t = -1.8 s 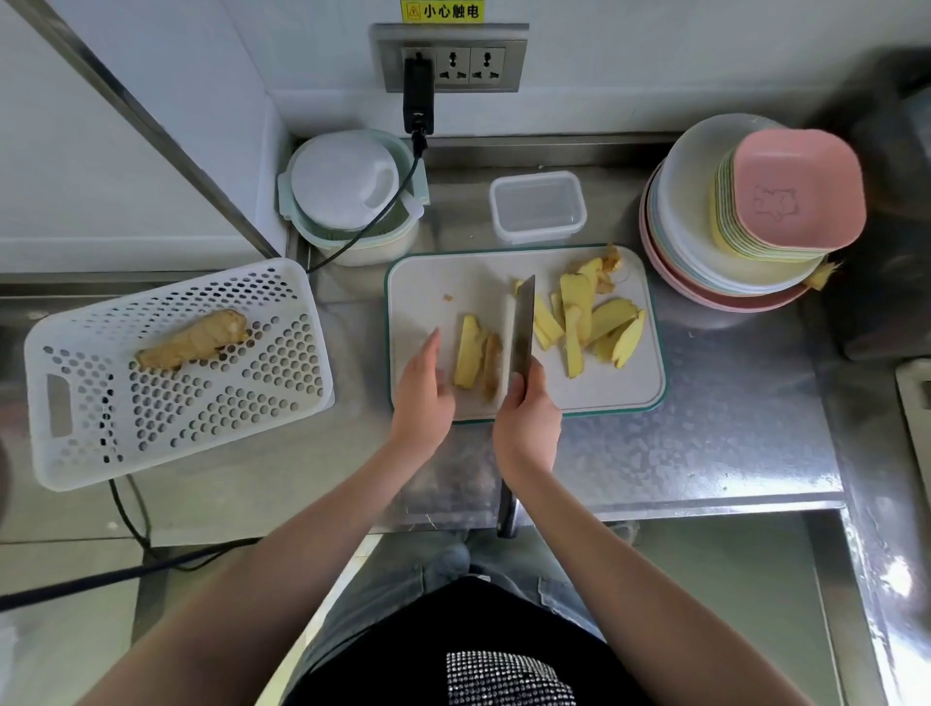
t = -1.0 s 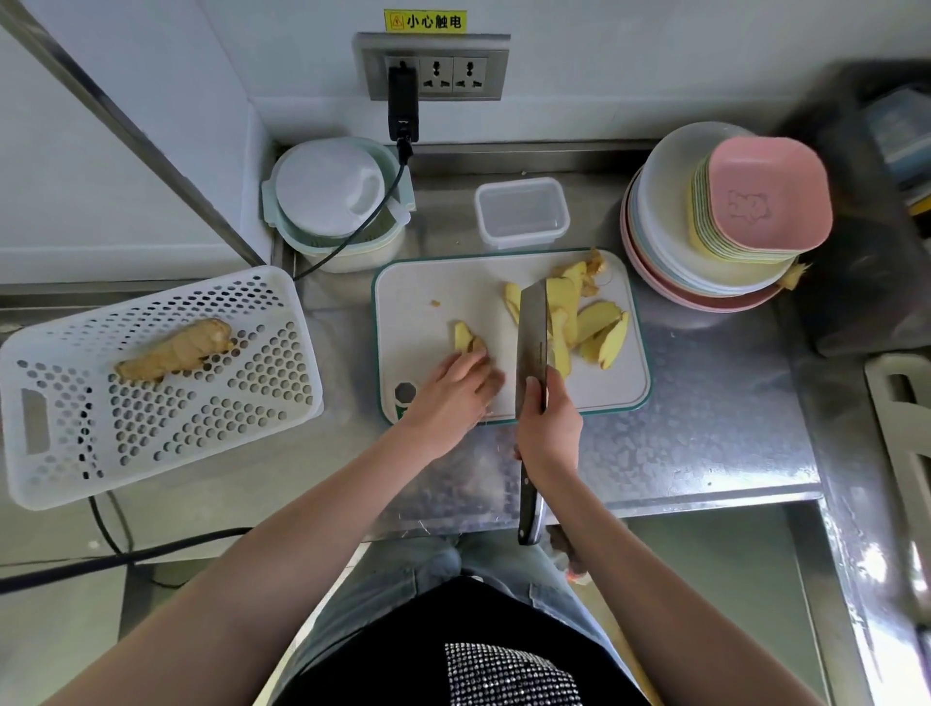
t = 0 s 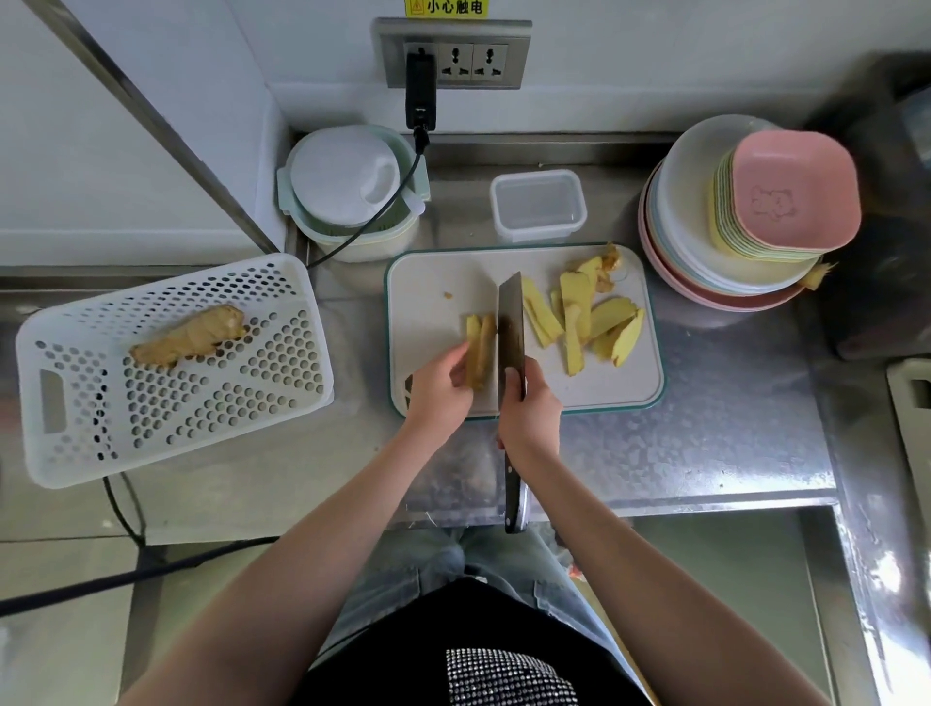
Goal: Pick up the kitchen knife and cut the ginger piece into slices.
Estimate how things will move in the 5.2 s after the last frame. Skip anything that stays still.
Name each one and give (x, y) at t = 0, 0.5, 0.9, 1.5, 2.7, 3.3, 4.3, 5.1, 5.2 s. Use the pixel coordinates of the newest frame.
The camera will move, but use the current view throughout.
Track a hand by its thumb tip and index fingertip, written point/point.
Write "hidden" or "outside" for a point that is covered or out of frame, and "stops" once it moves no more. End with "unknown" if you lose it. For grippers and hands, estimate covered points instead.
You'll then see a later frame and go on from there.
kitchen knife with black handle: (512, 378) (507, 376) (512, 376) (499, 371) (502, 368) (492, 347) (501, 368) (491, 360) (492, 361)
left hand: (465, 383)/(468, 340) (484, 359)/(484, 332) (481, 352)/(475, 342) (474, 356)/(481, 344) (476, 355)/(480, 344) (481, 352)/(489, 352) (479, 348)/(475, 346) stops
right hand: (512, 367)/(502, 374) (507, 373)/(496, 371) (512, 363)/(510, 384) (503, 379)/(501, 379) (501, 362)/(504, 380) (496, 353)/(493, 361) (501, 359)/(502, 377) (487, 357)/(493, 372) (486, 356)/(492, 371)

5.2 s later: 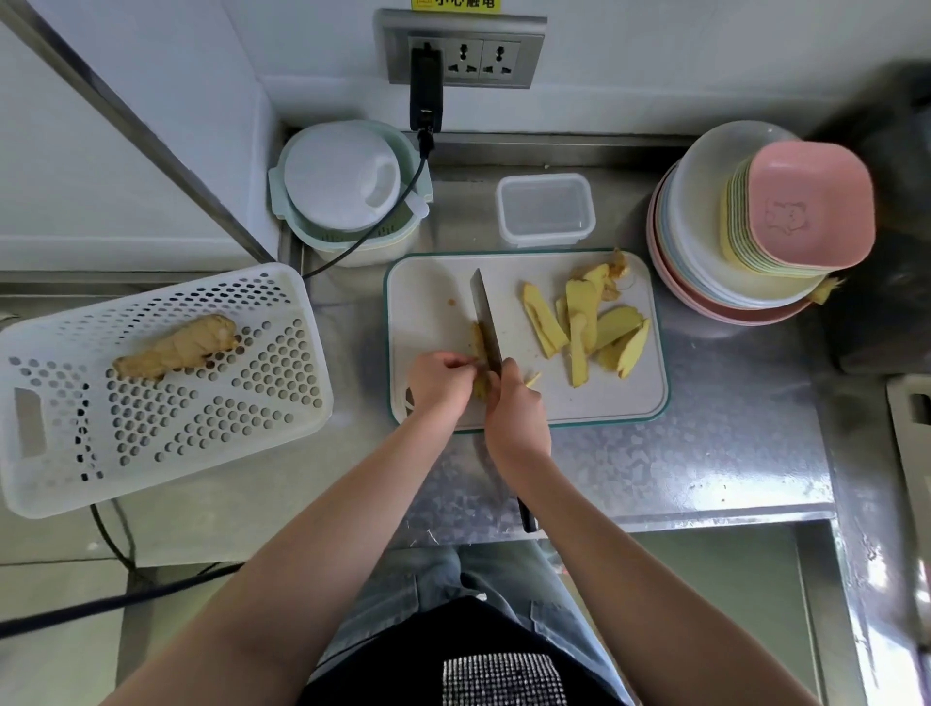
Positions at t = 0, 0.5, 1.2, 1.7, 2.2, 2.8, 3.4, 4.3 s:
kitchen knife with black handle: (498, 376) (498, 373) (497, 373) (516, 383) (523, 382) (497, 378) (491, 383) (492, 384)
left hand: (483, 358)/(485, 359) (487, 360)/(485, 360) (485, 360)/(487, 361) (482, 356)/(477, 356) (473, 353)/(475, 355) (467, 272)/(465, 314) (468, 302)/(464, 293) (474, 302)/(463, 291)
right hand: (492, 370)/(497, 385) (513, 381)/(503, 358) (509, 383)/(501, 363) (526, 387)/(529, 367) (522, 358)/(530, 369) (512, 392)/(505, 362) (508, 396)/(500, 363) (506, 400)/(497, 373)

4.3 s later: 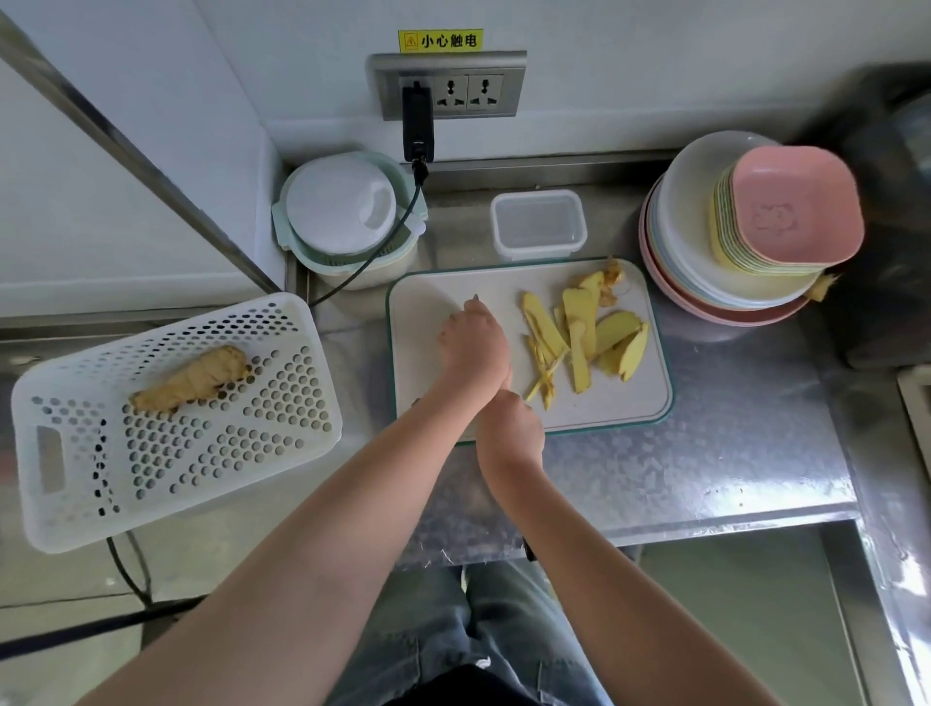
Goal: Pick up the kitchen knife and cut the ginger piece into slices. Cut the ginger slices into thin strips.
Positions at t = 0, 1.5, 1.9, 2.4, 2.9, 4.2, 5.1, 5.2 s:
kitchen knife with black handle: (498, 399) (582, 386) (587, 397) (605, 398) (563, 367) (649, 429) (627, 388) (636, 384)
ginger piece with brown skin: hidden (440, 344) (454, 335) (453, 339) (443, 319) (459, 359) stops
small stack of narrow ginger slices: (544, 328) (544, 328) (544, 328) (538, 323) (518, 319) (531, 357) (534, 424) (534, 424)
left hand: (475, 320)/(464, 310) (445, 321)/(457, 330) (436, 346)/(433, 332) (534, 401)/(537, 377) (469, 373)/(456, 358) (583, 377)/(590, 328) (446, 375)/(426, 340) (421, 376)/(378, 347)
right hand: (512, 414)/(502, 388) (587, 353)/(582, 375) (594, 374)/(592, 392) (607, 379)/(611, 395) (567, 348)/(571, 360) (654, 407)/(653, 430) (628, 362)/(629, 387) (640, 358)/(640, 382)

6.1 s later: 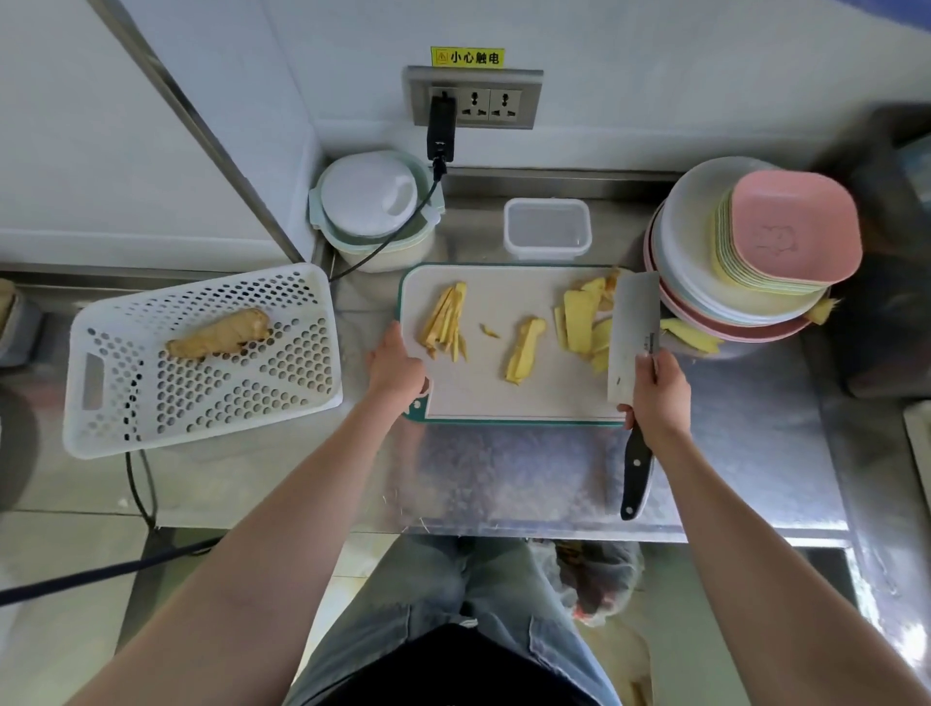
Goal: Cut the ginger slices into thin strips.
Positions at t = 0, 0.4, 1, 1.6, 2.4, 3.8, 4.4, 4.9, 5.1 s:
kitchen knife with black handle: (634, 376) (620, 425) (534, 369) (516, 376) (514, 366) (547, 411) (534, 395) (519, 399) (518, 394)
white cutting board with green rim: (527, 344) (518, 377) stops
small stack of narrow ginger slices: (524, 349) (524, 349) (524, 349) (524, 349) (524, 349) (526, 389) (503, 385) stops
left hand: (403, 362)/(407, 325) (402, 393)/(396, 360) (542, 322)/(538, 323) (517, 326)/(511, 332) (520, 318)/(516, 318) (521, 393)/(530, 385) (498, 378)/(495, 382) (502, 385)/(502, 379) (502, 384)/(504, 376)
right hand: (645, 353)/(638, 372) (627, 403)/(624, 421) (637, 320)/(625, 338) (665, 306)/(668, 315) (546, 311)/(544, 346) (546, 405)/(545, 422) (536, 389)/(537, 406) (529, 416)/(521, 408) (528, 408)/(522, 406)

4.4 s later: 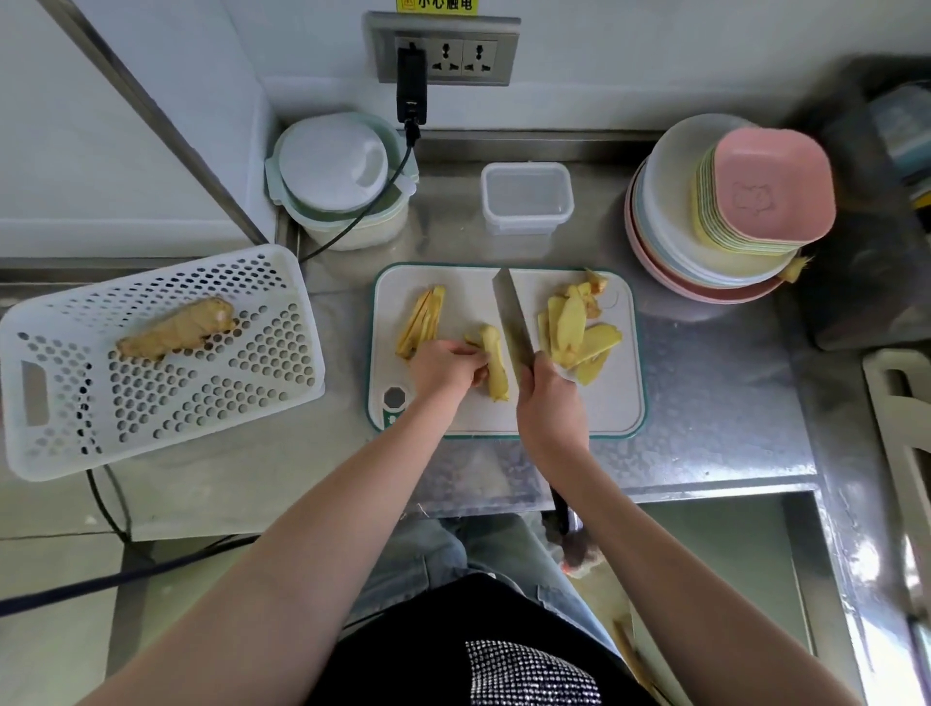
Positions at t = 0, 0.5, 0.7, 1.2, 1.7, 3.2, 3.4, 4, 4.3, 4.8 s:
kitchen knife with black handle: (528, 371) (511, 375) (510, 371) (509, 372) (526, 367) (507, 366) (508, 365) (555, 366) (576, 361) (596, 362)
small stack of narrow ginger slices: (495, 362) (495, 361) (496, 359) (497, 357) (499, 356) hidden hidden (505, 351) (496, 328) (442, 318)
left hand: (488, 356)/(486, 360) (493, 362)/(492, 357) (492, 361)/(494, 353) (490, 297)/(485, 288) (480, 295)/(481, 312) (490, 310)/(472, 284) (495, 295)/(478, 290) (508, 371)/(516, 330) (504, 386)/(533, 356) (519, 348)/(528, 330)
right hand: (529, 366)/(531, 382) (523, 392)/(514, 385) (520, 384)/(515, 383) (520, 387)/(512, 381) (523, 361)/(525, 376) (516, 380)/(508, 370) (510, 362)/(507, 371) (553, 353)/(547, 370) (578, 349)/(571, 364) (598, 353)/(588, 370)

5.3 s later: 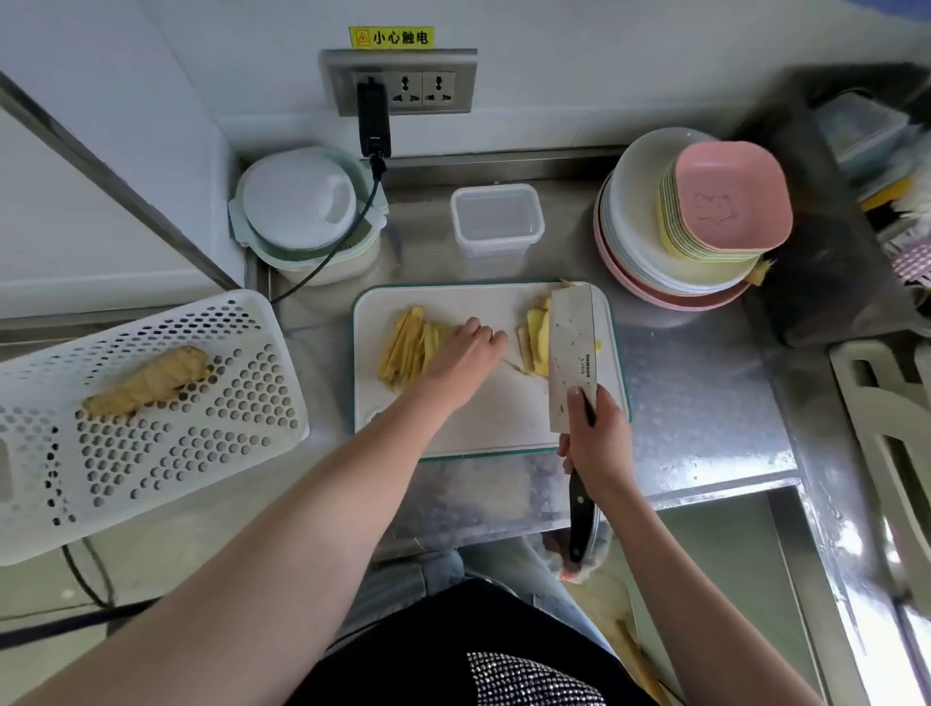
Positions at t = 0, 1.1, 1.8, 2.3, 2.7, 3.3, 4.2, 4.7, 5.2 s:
kitchen knife with black handle: (575, 402) (607, 421) (599, 431) (601, 435) (610, 427) (621, 440) (580, 425) (540, 427) (549, 418)
oval ginger slice: hidden (551, 335) (497, 386) (496, 394) hidden hidden hidden hidden hidden
long flat ginger slice: (537, 338) (537, 338) (537, 338) (548, 317) (492, 389) (490, 365) hidden hidden hidden
broad ginger slice: (579, 352) (579, 352) (579, 352) (579, 352) (579, 352) (583, 364) (502, 391) (496, 398) (502, 390)
left hand: (471, 352)/(490, 339) (547, 357)/(550, 299) (506, 369)/(496, 350) (557, 332)/(538, 308) (500, 376)/(487, 359) (556, 359)/(582, 338) (491, 383)/(488, 371) (493, 443)/(486, 335) (505, 418)/(508, 340)
right hand: (576, 389)/(568, 404) (612, 404)/(601, 424) (604, 417)/(595, 431) (603, 421)/(596, 438) (612, 410)/(601, 427) (622, 426)/(611, 445) (584, 410)/(576, 429) (539, 413)/(535, 426) (546, 401)/(540, 415)

